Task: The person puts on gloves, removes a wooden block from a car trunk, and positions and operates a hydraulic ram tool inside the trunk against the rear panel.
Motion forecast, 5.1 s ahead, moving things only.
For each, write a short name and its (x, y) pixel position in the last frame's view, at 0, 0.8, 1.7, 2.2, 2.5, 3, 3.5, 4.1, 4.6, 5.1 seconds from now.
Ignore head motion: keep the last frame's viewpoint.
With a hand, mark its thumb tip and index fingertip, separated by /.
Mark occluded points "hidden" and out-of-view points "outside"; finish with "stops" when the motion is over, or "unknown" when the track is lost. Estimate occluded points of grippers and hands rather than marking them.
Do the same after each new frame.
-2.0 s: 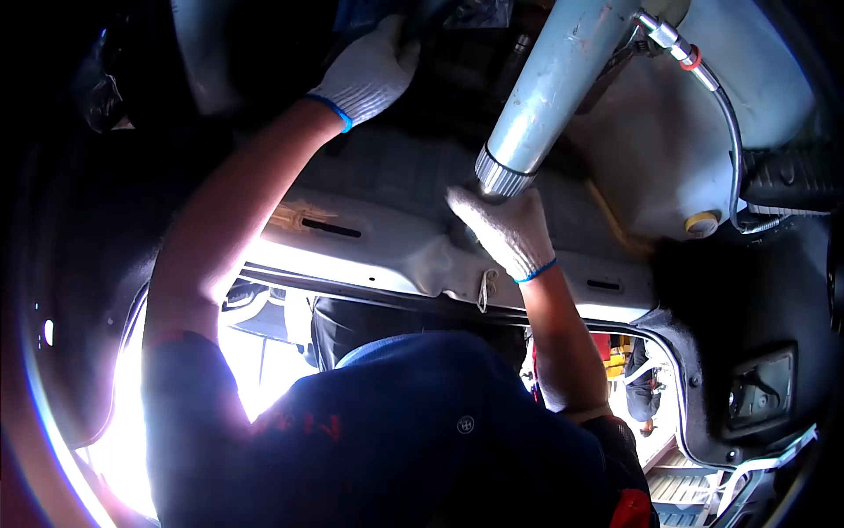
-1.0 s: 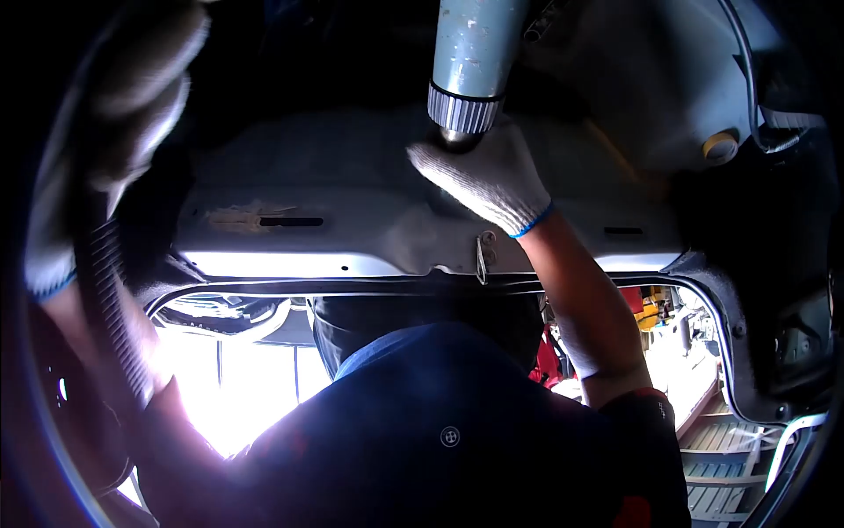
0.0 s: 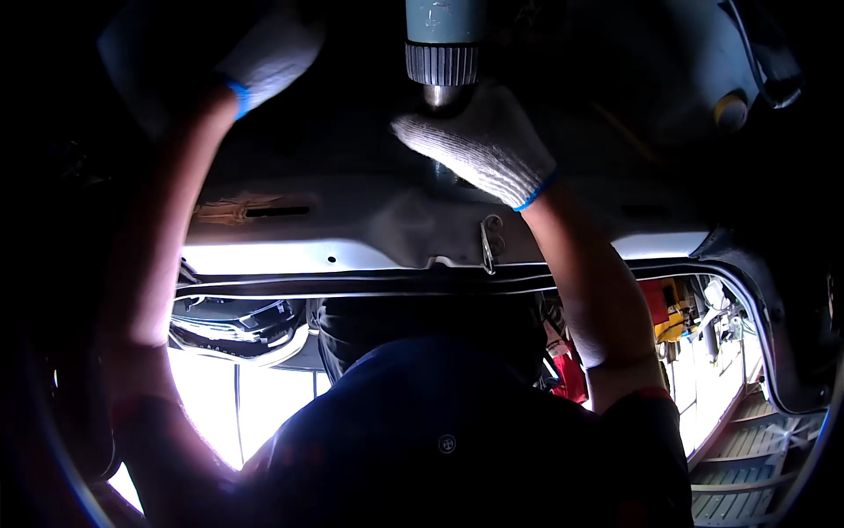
grey hydraulic ram cylinder: (442, 46) (442, 54) (443, 111) (443, 148) (446, 136) (445, 143) (444, 97) (445, 57) outside outside
pump lever with black grip: hidden (50, 270) hidden hidden hidden hidden hidden hidden outside outside
left hand: (295, 35)/(285, 10) (241, 43)/(265, 40) (243, 75)/(260, 66) (249, 167)/(252, 125) (279, 104)/(249, 78) (280, 120)/(260, 73) (229, 133)/(248, 115) (202, 53)/(210, 70) (300, 55)/(284, 49) (271, 36)/(268, 8)
right hand: (410, 127)/(442, 143) (401, 128)/(433, 135) (433, 157)/(459, 137) (421, 199)/(476, 165) (426, 187)/(481, 151) (429, 195)/(483, 159) (419, 167)/(474, 124) (418, 184)/(475, 142) (434, 201)/(479, 161) (436, 203)/(480, 160)

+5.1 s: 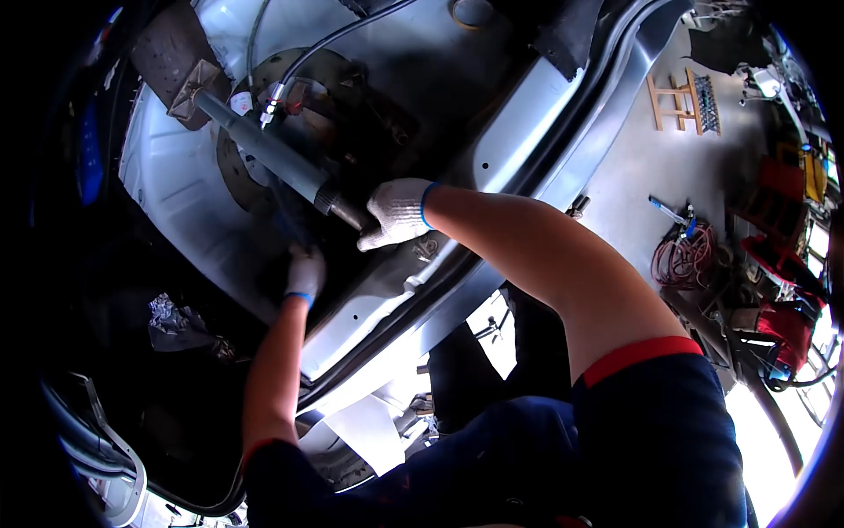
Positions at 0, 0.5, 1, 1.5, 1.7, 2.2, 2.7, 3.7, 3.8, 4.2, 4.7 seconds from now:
grey hydraulic ram cylinder: (280, 158) (277, 158) (277, 157) (275, 156) (278, 156) (276, 158) (282, 159) (308, 186) (307, 186) (269, 155) (272, 155)
pump lever with black grip: (283, 211) (255, 213) (233, 217) (288, 218) (236, 215) (282, 213) (297, 219) (296, 211) (290, 212) (231, 205) (293, 212)
left hand: (304, 249)/(294, 238) (274, 241)/(273, 239) (247, 234)/(260, 252) (310, 244)/(307, 252) (243, 233)/(256, 239) (298, 239)/(294, 245) (323, 234)/(310, 231) (321, 230)/(311, 227) (313, 231)/(308, 232) (237, 217)/(243, 221) (315, 226)/(304, 228)

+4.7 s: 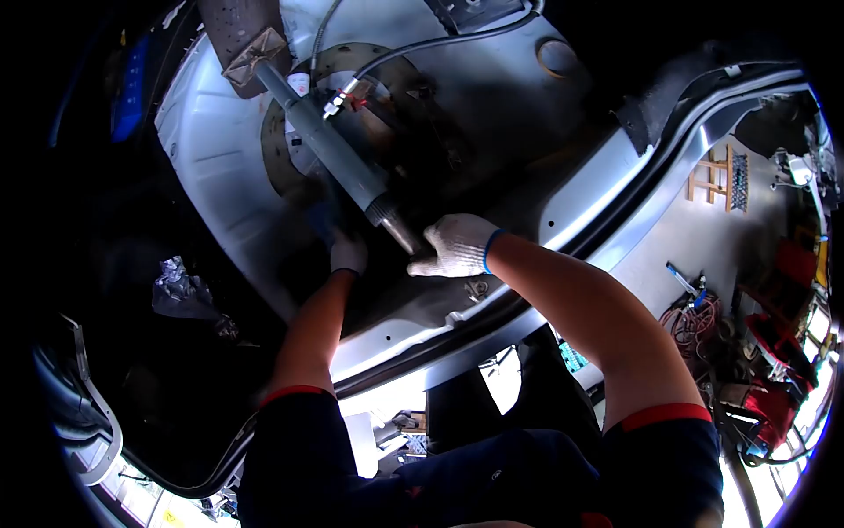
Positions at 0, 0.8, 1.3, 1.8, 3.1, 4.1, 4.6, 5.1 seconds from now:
grey hydraulic ram cylinder: (335, 152) (336, 156) (344, 163) (346, 167) (366, 197) (361, 183) (348, 170) (363, 154)
pump lever with black grip: (331, 211) (319, 201) (270, 190) (328, 206) (301, 205) (316, 198) (333, 210) hidden
left hand: (352, 231)/(338, 230) (337, 233)/(327, 230) (274, 206)/(276, 214) (352, 225)/(340, 221) (318, 231)/(313, 222) (339, 236)/(313, 214) (358, 247)/(346, 237) (426, 278)/(419, 265)
right hand: (415, 270)/(446, 246) (416, 274)/(445, 247) (416, 275)/(447, 247) (416, 277)/(446, 249) (415, 277)/(445, 250) (416, 279)/(449, 253) (418, 269)/(448, 246) (573, 371)/(570, 367)

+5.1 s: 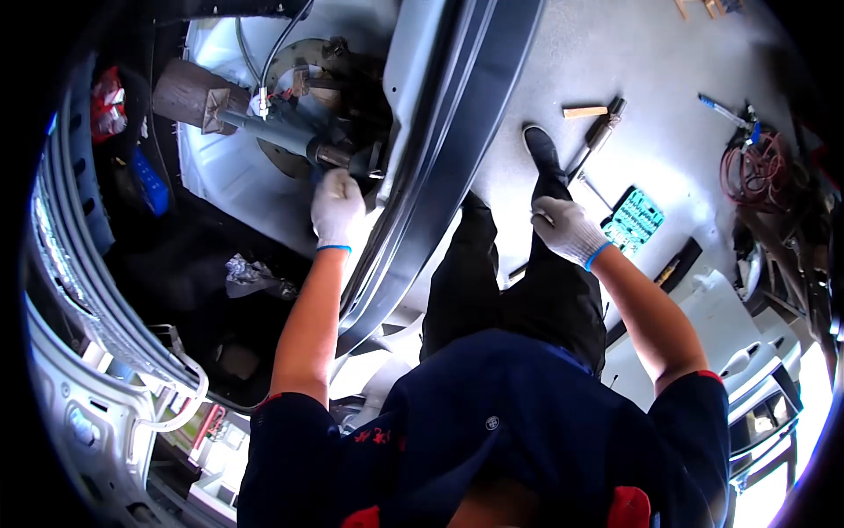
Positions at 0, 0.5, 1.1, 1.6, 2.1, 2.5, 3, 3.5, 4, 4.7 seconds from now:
left hand: (351, 179)/(347, 173) (478, 53)/(396, 8) (478, 23)/outside (479, 25)/outside outside outside outside (490, 11)/outside (433, 68)/(400, 33) (362, 312)/(374, 302)
right hand: (534, 215)/(536, 213) (574, 163)/(566, 167) outside outside outside unknown

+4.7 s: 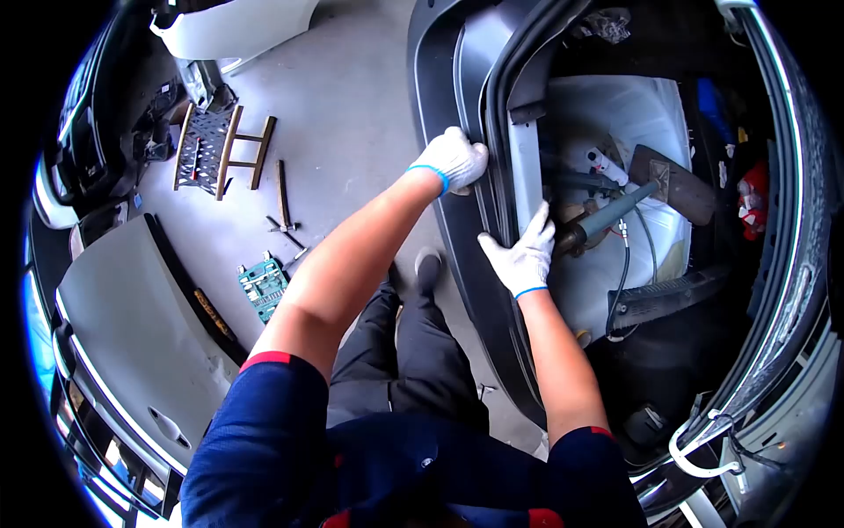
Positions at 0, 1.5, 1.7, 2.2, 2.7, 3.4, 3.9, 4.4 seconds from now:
left hand: (480, 149)/(462, 153) outside outside outside outside outside outside (559, 194)/(562, 187)
right hand: (487, 239)/(552, 205) outside/(556, 11) (534, 7)/(559, 12) outside/(552, 8) (559, 154)/(541, 176) (549, 221)/(544, 224) (558, 292)/(561, 289) (542, 291)/(547, 285)

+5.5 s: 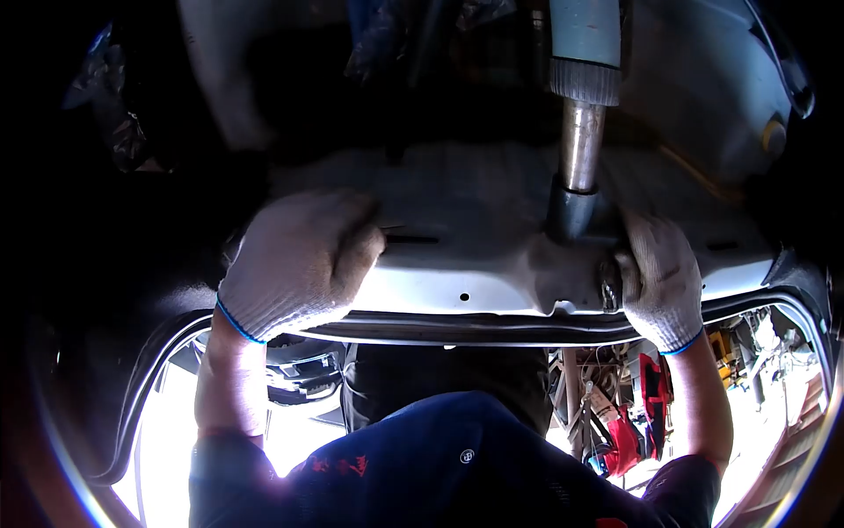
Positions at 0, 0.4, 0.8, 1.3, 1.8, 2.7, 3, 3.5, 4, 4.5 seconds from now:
grey hydraulic ram cylinder: (585, 55) (585, 55) (585, 55) (585, 55) (585, 55) outside stops
left hand: (366, 229)/(364, 211) (407, 239)/(415, 197) (424, 236)/(433, 192) (438, 237)/(441, 194) (474, 155)/(475, 131) unknown
right hand: (628, 250)/(629, 210) (631, 253)/(632, 210) (629, 255)/(635, 218) (630, 255)/(637, 216) (639, 258)/(651, 219) (576, 226)/(594, 197) (578, 214)/(579, 192) (581, 205)/(584, 183) stops

